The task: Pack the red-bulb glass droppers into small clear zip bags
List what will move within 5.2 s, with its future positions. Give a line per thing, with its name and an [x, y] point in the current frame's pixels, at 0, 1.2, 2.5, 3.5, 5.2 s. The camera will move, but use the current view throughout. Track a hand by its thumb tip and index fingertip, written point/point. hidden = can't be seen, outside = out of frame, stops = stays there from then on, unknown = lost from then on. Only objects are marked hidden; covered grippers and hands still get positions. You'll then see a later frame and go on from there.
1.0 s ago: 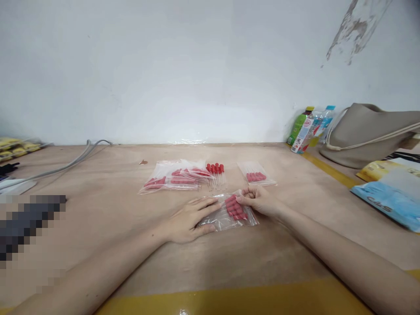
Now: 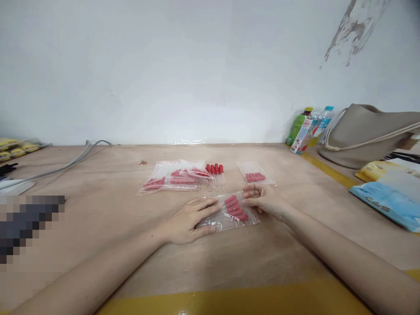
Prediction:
clear zip bag: [228, 213] [227, 212] [229, 216] [246, 174] [245, 174]
zip bags of packed droppers: [156, 179] [156, 179] [156, 179] [157, 178] [135, 179]
left hand: [215, 230]/[223, 206] [214, 231]/[224, 206] [213, 235]/[224, 210] [151, 174]/[153, 170] [128, 174]/[125, 173]
right hand: [242, 205]/[244, 191] [240, 195]/[243, 182] [242, 210]/[241, 203] [256, 175]/[266, 176] [254, 181]/[255, 179]

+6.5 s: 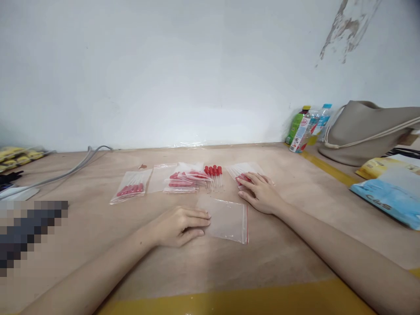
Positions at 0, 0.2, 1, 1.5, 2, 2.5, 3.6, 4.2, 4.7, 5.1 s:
red-bulb glass dropper: hidden [220, 174] [223, 175] [247, 181] [254, 188] [241, 204] [227, 218] stops
red-bulb glass dropper: hidden hidden hidden [224, 176] [224, 176] [224, 176] [224, 176] [226, 173] [259, 188] [248, 196]
left hand: [203, 234]/[215, 227] [203, 237]/[214, 224] [211, 235]/[220, 216] [211, 231]/[217, 213] [211, 231]/[218, 212] [212, 232]/[218, 209] [212, 228]/[218, 210] [210, 221]/[218, 211] [210, 223]/[217, 205] [212, 225]/[218, 206]
right hand: [241, 192]/[238, 180] [243, 189]/[241, 178] [219, 172]/[220, 170] [246, 175]/[253, 162] [252, 185]/[258, 179] [248, 206]/[253, 199] [245, 204]/[247, 207] [227, 177]/[229, 168] [252, 190]/[265, 174] [243, 196]/[252, 183]

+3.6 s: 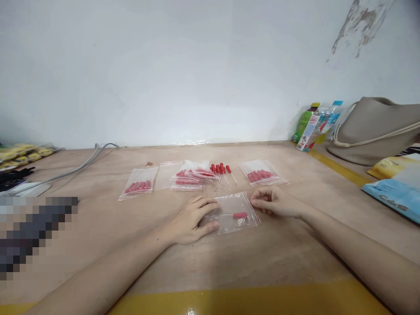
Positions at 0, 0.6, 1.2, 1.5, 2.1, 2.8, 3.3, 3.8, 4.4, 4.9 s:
red-bulb glass dropper: [231, 173] [232, 171] [267, 186] [255, 194] [247, 202] [233, 209] [230, 209] [228, 208] [228, 208] [228, 211]
red-bulb glass dropper: hidden hidden hidden hidden hidden hidden [225, 173] [228, 170] [258, 185] [253, 189]
left hand: [218, 226]/[224, 208] [216, 219]/[224, 209] [217, 220]/[223, 202] [218, 222]/[225, 204] [219, 222]/[225, 204] [218, 221]/[224, 204] [217, 219]/[225, 205] [217, 218]/[224, 204] [216, 218]/[223, 204] [215, 218]/[221, 198]
right hand: [251, 202]/[254, 205] [232, 175]/[234, 165] [259, 188]/[272, 173] [250, 194]/[259, 181] [246, 197]/[253, 199] [245, 201]/[247, 200] [238, 179]/[238, 178] [223, 171]/[224, 166] [256, 182]/[267, 174] [254, 186]/[258, 183]

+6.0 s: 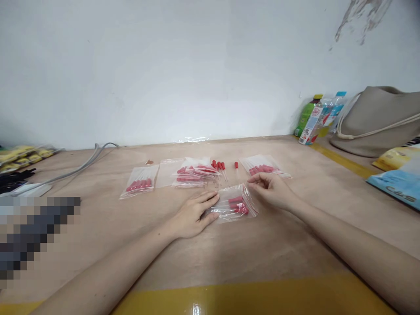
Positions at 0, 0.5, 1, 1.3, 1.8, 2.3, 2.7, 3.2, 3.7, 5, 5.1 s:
red-bulb glass dropper: [237, 170] [233, 169] [264, 179] [257, 182] [243, 191] [237, 193] [227, 196] stops
red-bulb glass dropper: hidden hidden hidden hidden [225, 170] [225, 170] [225, 170] [225, 170] [230, 167] [242, 188] [240, 191]
right hand: [250, 185]/[248, 184] [233, 172]/[232, 164] [260, 176]/[272, 165] [258, 177]/[264, 172] [247, 192]/[247, 187] [245, 194]/[244, 191] [243, 194]/[234, 195] [231, 174]/[232, 169] [226, 167]/[225, 164] [250, 187]/[248, 180] [248, 191]/[248, 185]

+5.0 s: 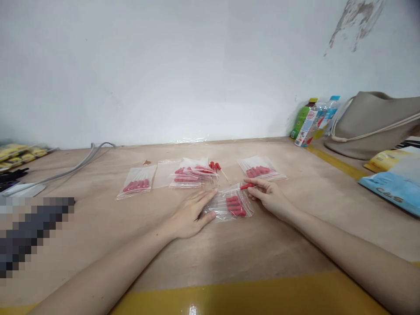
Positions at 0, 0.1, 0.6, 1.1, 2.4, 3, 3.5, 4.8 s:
clear zip bag: [229, 203] [228, 202] [227, 202] [226, 202] hidden [253, 168] stops
clear zip bag: [164, 174] [164, 174] [164, 174] [164, 174] [164, 174] [218, 183] [232, 214] [231, 207]
red-bulb glass dropper: [240, 189] [237, 192] [227, 195] [224, 193] hidden hidden hidden hidden
red-bulb glass dropper: [221, 171] [221, 171] [221, 171] [221, 171] [221, 171] [221, 171] [221, 171] [244, 193]
right hand: [247, 188]/[245, 181] [245, 192]/[245, 186] [237, 191]/[235, 191] [240, 192]/[232, 194] unknown

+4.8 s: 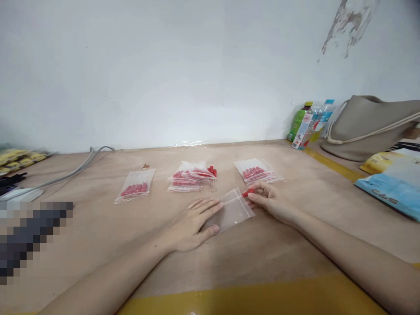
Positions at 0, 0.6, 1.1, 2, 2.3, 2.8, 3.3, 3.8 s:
red-bulb glass dropper: [241, 196] [240, 201] [237, 209] [232, 218] [235, 218] stops
red-bulb glass dropper: hidden hidden hidden [215, 177] [215, 177] [216, 175] [232, 177] [265, 180]
zip bags of packed droppers: [198, 171] [198, 171] [198, 171] [198, 171] [198, 171] [201, 171] [211, 172] [211, 172]
bunch of red-bulb droppers: [211, 171] [211, 171] [211, 171] [211, 171] [211, 171] [212, 170] [227, 173] [231, 176]
right hand: [249, 193]/[253, 191] [245, 204]/[247, 200] [246, 212]/[244, 209] [242, 198]/[246, 200] [236, 182]/[238, 182] [210, 181]/[215, 171] [225, 185]/[223, 181] [257, 184]/[269, 164]

